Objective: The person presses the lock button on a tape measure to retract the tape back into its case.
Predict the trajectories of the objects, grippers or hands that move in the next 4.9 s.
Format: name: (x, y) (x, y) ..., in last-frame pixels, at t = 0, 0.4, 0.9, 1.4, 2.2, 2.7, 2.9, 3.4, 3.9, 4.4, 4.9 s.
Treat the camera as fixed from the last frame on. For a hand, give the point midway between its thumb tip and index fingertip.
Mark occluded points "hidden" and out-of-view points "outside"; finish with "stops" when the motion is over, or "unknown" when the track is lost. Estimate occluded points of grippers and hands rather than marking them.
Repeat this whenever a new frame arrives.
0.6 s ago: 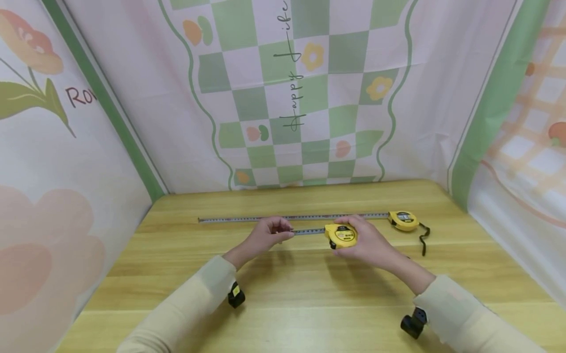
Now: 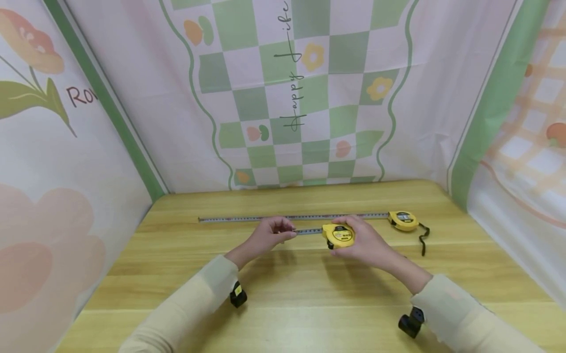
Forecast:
yellow tape measure: (340, 235) (338, 235) (336, 237) (333, 237) (331, 238) (330, 239) stops
left hand: (307, 233) (308, 233) (309, 233) (311, 234) (316, 235) (318, 235) stops
right hand: (343, 237) (342, 238) (340, 239) (337, 240) (335, 241) (333, 241) stops

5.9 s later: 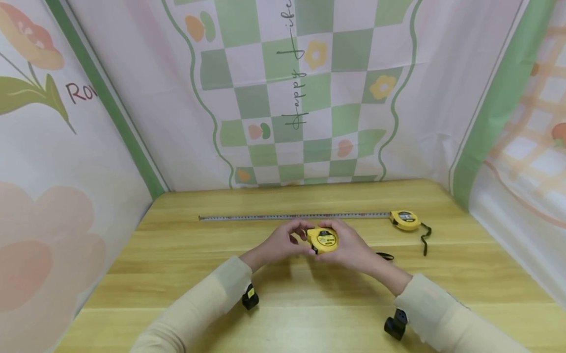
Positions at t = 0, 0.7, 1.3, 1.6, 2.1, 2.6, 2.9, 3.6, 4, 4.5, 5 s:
yellow tape measure: (324, 240) (321, 245) (319, 248) (318, 250) (317, 252) stops
left hand: (326, 240) (326, 246) (324, 251) (323, 252) (321, 254) (322, 257) (321, 258) (320, 257) (320, 257) (319, 256) (317, 251)
right hand: (328, 242) (326, 246) (325, 251) (326, 253) (326, 254) (326, 258) (326, 259) (325, 259) (325, 258) (326, 257) (328, 253)

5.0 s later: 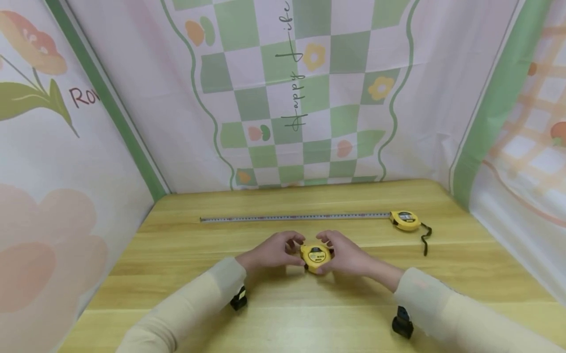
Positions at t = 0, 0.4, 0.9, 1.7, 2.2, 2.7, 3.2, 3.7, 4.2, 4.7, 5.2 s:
left hand: (317, 251) (307, 242) (278, 227) (235, 213) (223, 212) (218, 217) (217, 219) stops
right hand: (328, 253) (336, 242) (356, 229) (402, 214) (413, 214) (409, 215) stops

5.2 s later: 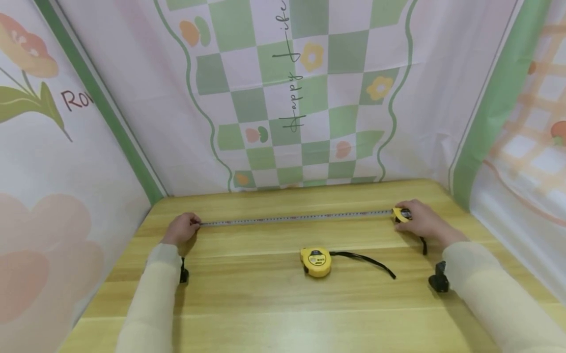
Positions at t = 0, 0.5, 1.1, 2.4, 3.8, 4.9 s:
yellow tape measure: (406, 216) (410, 210) (415, 207) (426, 202) (432, 206) (432, 203)
left hand: (212, 224) (212, 223) (212, 221) (210, 211) stops
right hand: (407, 216) (411, 210) (416, 207) (422, 207) (428, 215) (430, 204)

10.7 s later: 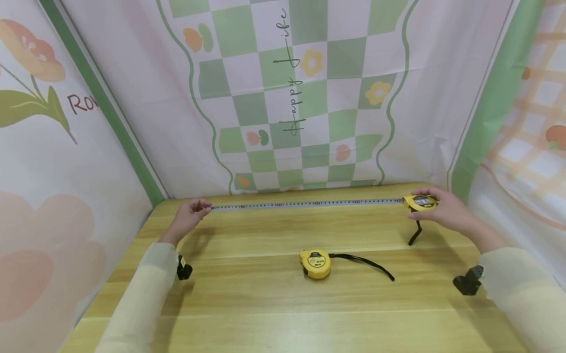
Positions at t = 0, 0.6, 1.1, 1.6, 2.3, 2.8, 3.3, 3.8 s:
yellow tape measure: (422, 203) (421, 204) (420, 204) (419, 204) (419, 205) (416, 204) (414, 205) (410, 204)
left hand: (223, 207) (225, 208) (227, 208) (230, 207) (234, 207) (237, 208) stops

